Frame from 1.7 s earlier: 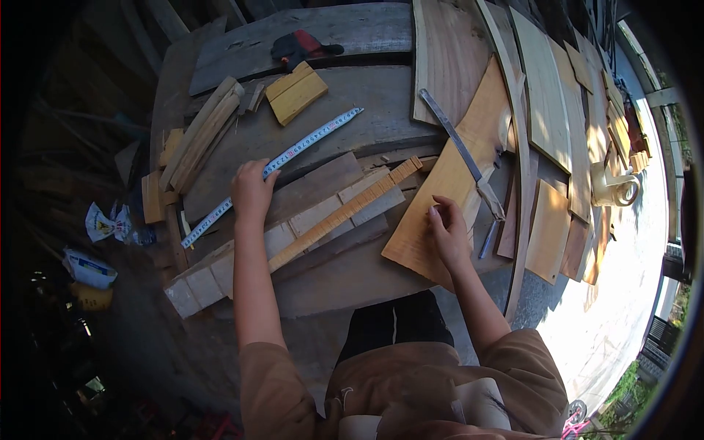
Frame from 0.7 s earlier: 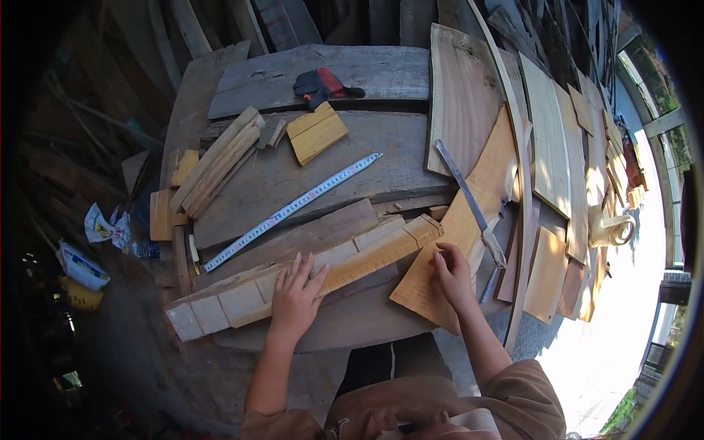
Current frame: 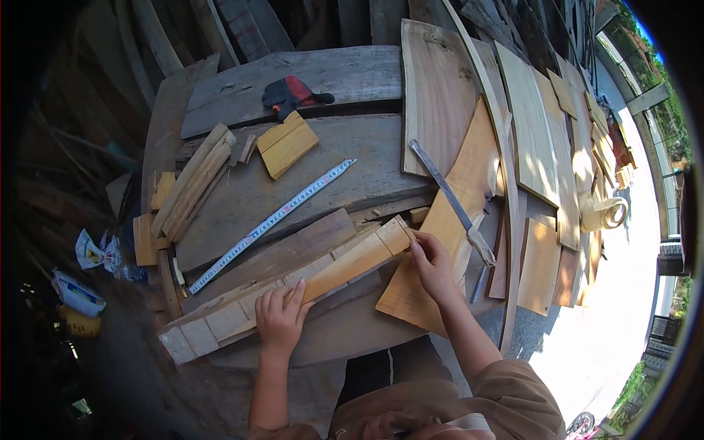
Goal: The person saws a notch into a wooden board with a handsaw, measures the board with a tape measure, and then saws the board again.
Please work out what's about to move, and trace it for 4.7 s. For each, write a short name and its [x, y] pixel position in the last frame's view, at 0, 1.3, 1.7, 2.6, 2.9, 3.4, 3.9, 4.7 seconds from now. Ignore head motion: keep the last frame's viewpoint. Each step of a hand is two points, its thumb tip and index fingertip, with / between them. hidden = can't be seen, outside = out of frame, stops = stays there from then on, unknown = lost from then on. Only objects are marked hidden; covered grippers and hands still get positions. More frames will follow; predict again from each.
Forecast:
white measuring tape strip: [269, 222] [267, 224] [311, 190] [362, 228] [358, 233] [357, 235] [363, 230] [362, 233]
left hand: [312, 305]/[303, 282] [257, 241]/[248, 233] [296, 218]/[284, 209] [338, 243]/[325, 243] [339, 244]/[323, 247] [340, 244]/[321, 248] [344, 243]/[325, 246] [346, 244]/[326, 247]
right hand: [412, 244]/[411, 232] [404, 251]/[405, 241] [419, 225]/[421, 214] [413, 194]/[402, 203] [396, 205]/[395, 213] [392, 208]/[388, 215] [393, 209]/[389, 216] [427, 192]/[389, 209]

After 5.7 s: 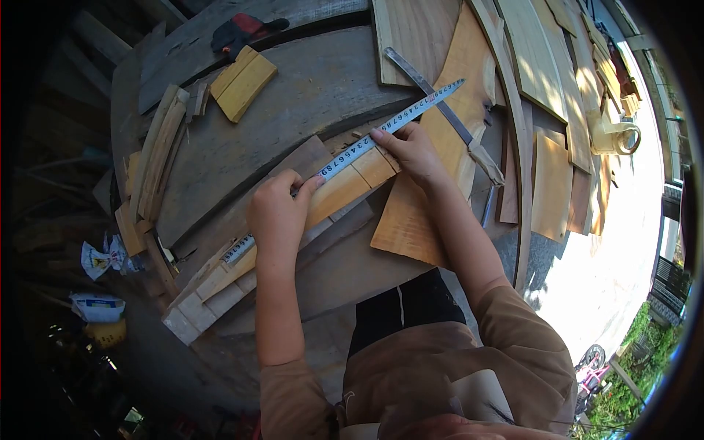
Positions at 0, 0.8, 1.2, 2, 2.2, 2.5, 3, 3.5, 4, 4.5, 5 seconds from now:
white measuring tape strip: [341, 162] [338, 162] [339, 161] [343, 154] [342, 155] [341, 155] [342, 156] [342, 155] [341, 154] [339, 155] [244, 142]
left hand: [319, 181]/[297, 190] [314, 181]/[293, 187] [313, 180]/[292, 186] [346, 159]/[330, 163] [343, 161]/[330, 164] [343, 160]/[330, 162] [338, 158]/[328, 160] [342, 163]/[326, 163] [344, 164]/[325, 164] [344, 164]/[326, 165] [230, 164]/[223, 169]
right hand: [373, 132]/[369, 137] [370, 136]/[368, 138] [370, 139]/[369, 138] [369, 138]/[371, 143] [369, 137]/[371, 146] [369, 136]/[370, 142] [370, 135]/[369, 139] [369, 134]/[369, 141] [370, 134]/[369, 140] [369, 135]/[369, 141] [454, 167]/[449, 161]

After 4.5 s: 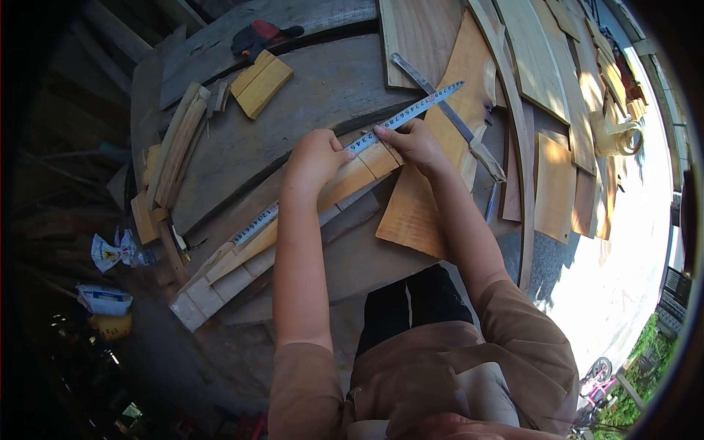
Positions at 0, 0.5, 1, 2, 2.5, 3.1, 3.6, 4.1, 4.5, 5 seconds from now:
white measuring tape strip: [349, 152] [261, 137] [259, 138] [244, 161] stops
tapered wooden board with notches: [324, 198] [324, 198] [324, 198] [270, 251] [263, 247] [270, 238] [274, 235] [272, 238] [273, 244] [271, 245]
narrow handsaw: [454, 119] [454, 119] [454, 119] [454, 119] [454, 119] [454, 119] [449, 117] [426, 122] [351, 147] [344, 145]
left hand: [352, 156]/[335, 157] [248, 152]/[242, 156] [268, 151]/[256, 144] [375, 190]/[340, 167] [374, 190]/[338, 169] [376, 189]/[338, 168] [377, 185]/[338, 167] [370, 182]/[335, 156] [360, 179]/[330, 162] [359, 180]/[330, 162]
right hand: [375, 130]/[376, 138] [453, 160]/[450, 156] [485, 151]/[498, 135] unknown

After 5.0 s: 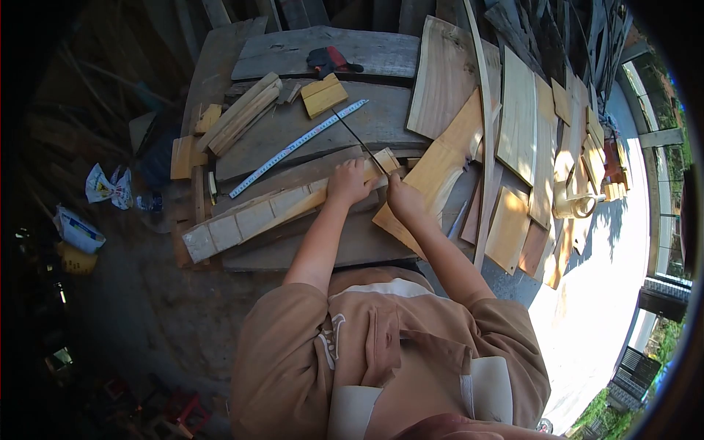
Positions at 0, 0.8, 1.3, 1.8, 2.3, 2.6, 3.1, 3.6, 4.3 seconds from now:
narrow handsaw: [371, 156] [366, 151] [373, 159] [397, 186] [390, 181] [377, 166] [405, 205] stops
right hand: [392, 186]/[396, 184] [386, 180]/[390, 179] [394, 194]/[396, 190] [417, 217]/[420, 217] [410, 217]/[412, 215] [396, 197]/[398, 195] [425, 242]/[427, 239] [424, 238]/[425, 235] [421, 237]/[424, 234]

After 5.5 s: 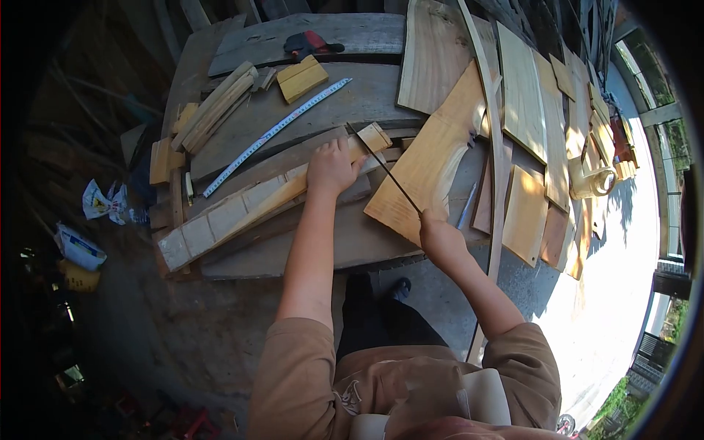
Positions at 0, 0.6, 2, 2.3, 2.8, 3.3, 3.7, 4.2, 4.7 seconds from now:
tapered wooden board with notches: [297, 185] [297, 185] [299, 185] [298, 185] [297, 182] [312, 187] stops
narrow handsaw: [398, 185] [403, 190] [358, 135] [394, 186] [392, 174] [405, 188] [386, 162] [364, 133] [384, 157]
left hand: [364, 158]/[343, 145] [364, 157]/[342, 147] [365, 158]/[343, 147] [364, 157]/[342, 148] [358, 147]/[337, 139] [378, 164]/[356, 140] [374, 163]/[358, 141] [374, 164]/[359, 145] [373, 161]/[356, 149]
right hand: [426, 227]/[427, 223] [429, 226]/[431, 223] [384, 171]/[384, 170] [417, 227]/[419, 223] [416, 214]/[419, 212] [427, 228]/[431, 229] [410, 199]/[412, 200] [388, 171]/[390, 171] [408, 198]/[409, 196]

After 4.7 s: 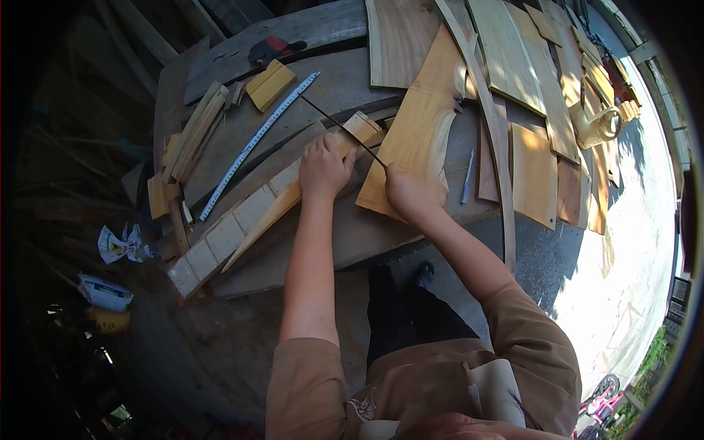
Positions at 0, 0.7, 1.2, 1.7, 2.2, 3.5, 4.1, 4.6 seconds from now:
narrow handsaw: [361, 143] [350, 133] [356, 140] [386, 162] [405, 182] [403, 177] [402, 179] [375, 155]
right hand: [396, 181]/[397, 178] [387, 164]/[387, 164] [393, 173]/[395, 172] [421, 199]/[424, 196] [438, 217]/[442, 215] [436, 212]/[440, 214] [433, 218]/[436, 218] [405, 188]/[406, 184]

